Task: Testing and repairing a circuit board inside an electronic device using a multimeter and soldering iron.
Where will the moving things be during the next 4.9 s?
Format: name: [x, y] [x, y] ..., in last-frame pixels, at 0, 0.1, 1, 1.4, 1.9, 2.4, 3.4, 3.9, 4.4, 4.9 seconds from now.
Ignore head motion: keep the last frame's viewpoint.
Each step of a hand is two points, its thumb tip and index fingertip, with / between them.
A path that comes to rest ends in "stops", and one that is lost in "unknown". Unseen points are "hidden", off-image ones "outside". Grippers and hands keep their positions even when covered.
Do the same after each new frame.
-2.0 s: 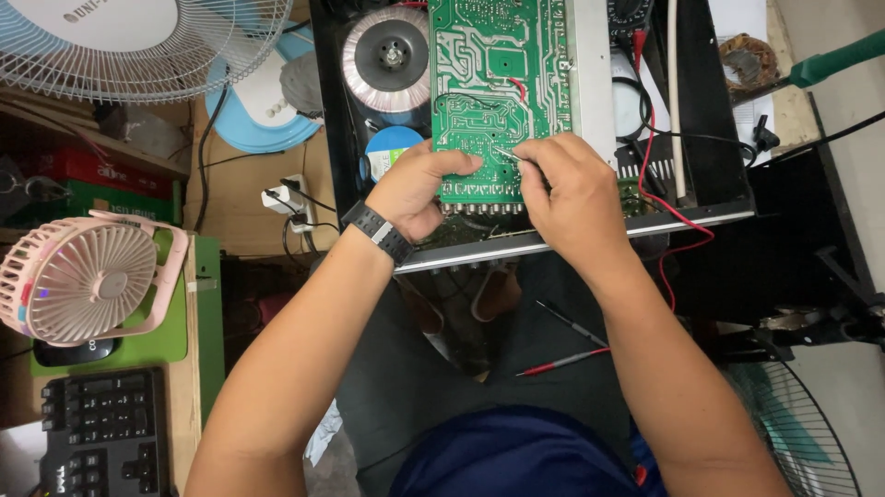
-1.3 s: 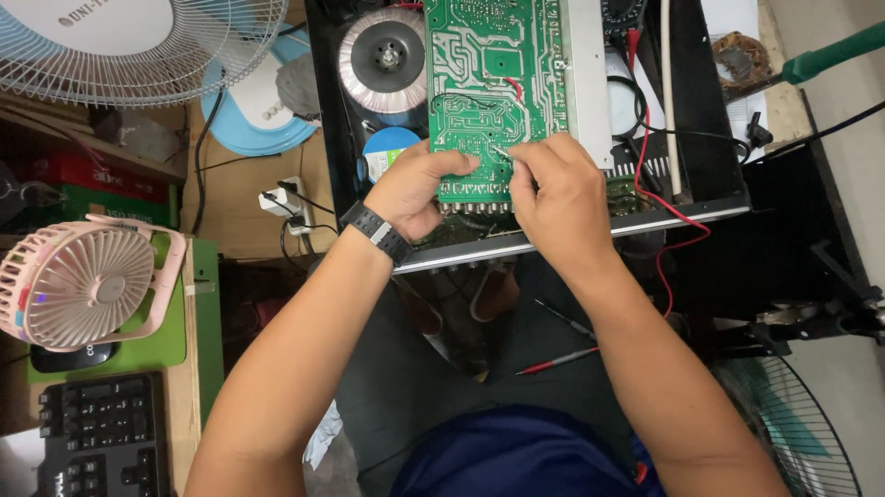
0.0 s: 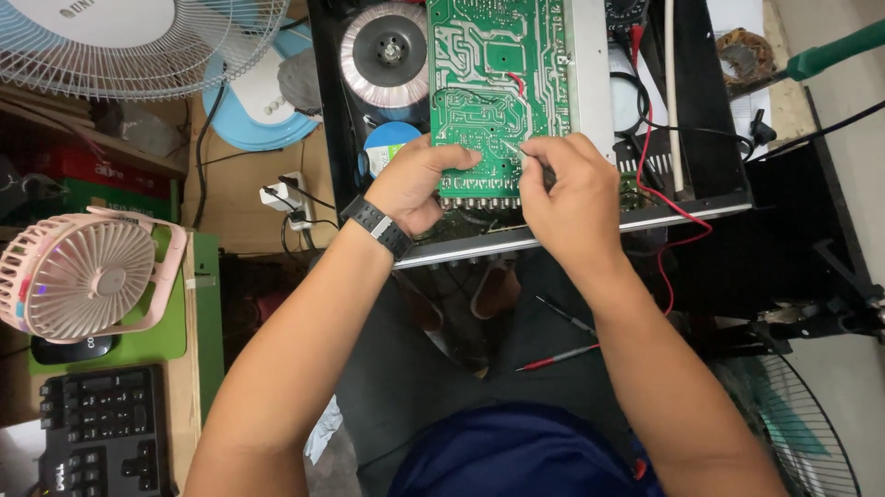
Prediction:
green circuit board: [502, 94] [501, 94] [501, 94] [502, 93] [502, 92] [500, 92] [503, 82] [502, 83] [501, 78] [535, 57]
small metal tweezers: [527, 156] [525, 156] [513, 156] [505, 153] [508, 153] [520, 134] [508, 176] [508, 179] [513, 186] hidden
left hand: [481, 155]/[479, 135] [481, 155]/[478, 135] [479, 156]/[479, 133] [479, 156]/[478, 133] [481, 155]/[479, 133] [478, 154]/[477, 134] [468, 156]/[467, 131] [468, 156]/[466, 130] [474, 147]/[476, 119] [524, 122]/[518, 103]
right hand: [532, 159]/[523, 150] [530, 159]/[521, 150] [523, 159]/[515, 153] [518, 162]/[510, 155] [521, 161]/[514, 154] [535, 144]/[523, 130] [522, 165]/[495, 146] [521, 169]/[495, 149] [512, 218]/[498, 143] [524, 192]/[547, 120]

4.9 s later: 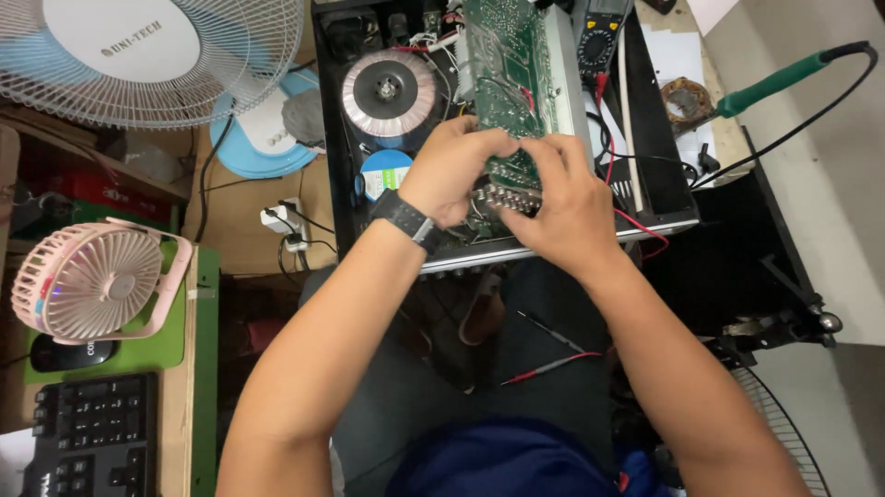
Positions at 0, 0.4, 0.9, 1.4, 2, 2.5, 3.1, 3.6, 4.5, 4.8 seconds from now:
green circuit board: [509, 94] [550, 76] [614, 41] [625, 44] [614, 40] [597, 30] [601, 24] [591, 18] [594, 27] [593, 29]
left hand: [501, 147]/[496, 132] [569, 102]/[562, 111] [587, 100]/[591, 79] [592, 97]/[601, 78] [603, 99]/[612, 97] [608, 102]/[604, 105] [612, 109]/[616, 102] [611, 112]/[610, 102] [609, 130]/[605, 117] [604, 129]/[602, 117]
right hand: [503, 208]/[520, 145] [555, 172]/[575, 132] [602, 132]/[622, 122] [606, 134]/[623, 106] [604, 139]/[621, 110] [589, 132]/[619, 132] [600, 142]/[628, 117] [585, 139]/[612, 139] [584, 155]/[612, 150] [587, 160]/[613, 146]

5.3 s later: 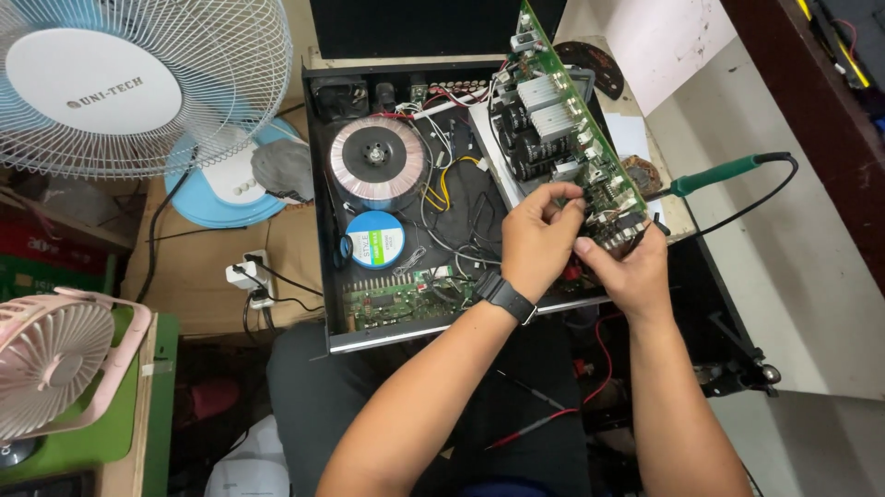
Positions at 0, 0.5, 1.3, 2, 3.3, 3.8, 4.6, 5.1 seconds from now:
green circuit board: [574, 121] [574, 117] [571, 127] [571, 124] [565, 133] [560, 131] stops
left hand: [576, 207]/[578, 193] [575, 206]/[578, 191] [577, 201]/[578, 192] [581, 200]/[575, 193] [613, 257]/[576, 192] [616, 264]/[579, 196] [627, 264]/[580, 196] [624, 264]/[578, 195]
right hand: [565, 235]/[591, 223] [571, 233]/[594, 222] [571, 237]/[595, 219] [565, 245]/[595, 215] [651, 240]/[651, 204] [630, 237]/[612, 216] [615, 203]/[621, 218] [600, 199]/[613, 212]

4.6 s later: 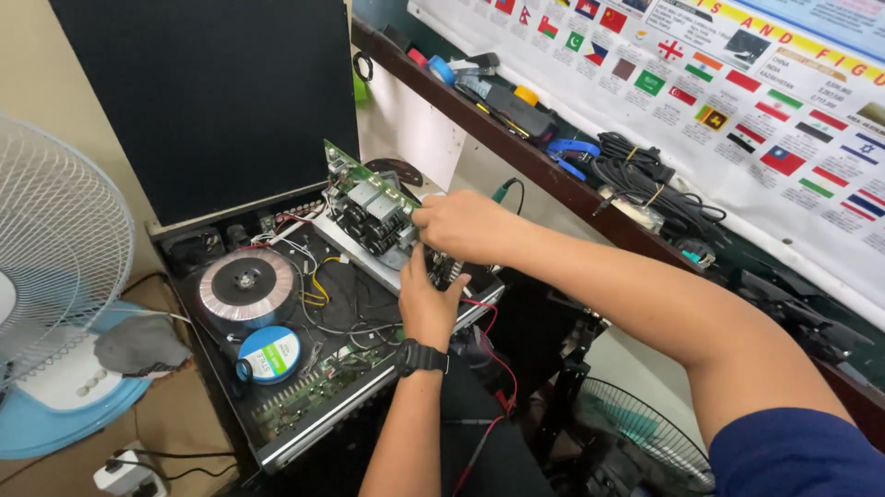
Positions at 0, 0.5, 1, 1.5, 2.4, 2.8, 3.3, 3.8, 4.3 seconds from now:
green circuit board: [379, 210] [377, 208] [376, 209] [379, 207] [377, 210] [379, 211] [388, 220] [361, 228] [354, 225]
small metal tweezers: hidden hidden hidden hidden hidden hidden [469, 261] [389, 277] [379, 274]
left hand: [466, 273]/[415, 244] [464, 273]/[414, 243] [463, 273]/[415, 244] [463, 276]/[417, 246] [463, 276]/[416, 245] [461, 276]/[413, 248] [455, 289]/[410, 255] [394, 304]/[366, 275] [371, 300]/[361, 291]
right hand: [435, 234]/[444, 242] [426, 237]/[438, 241] [425, 231]/[440, 236] [428, 238]/[431, 240] [425, 241]/[429, 243] [425, 242]/[425, 241] [467, 268]/[462, 254] [393, 280]/[378, 269] [385, 279]/[366, 269]

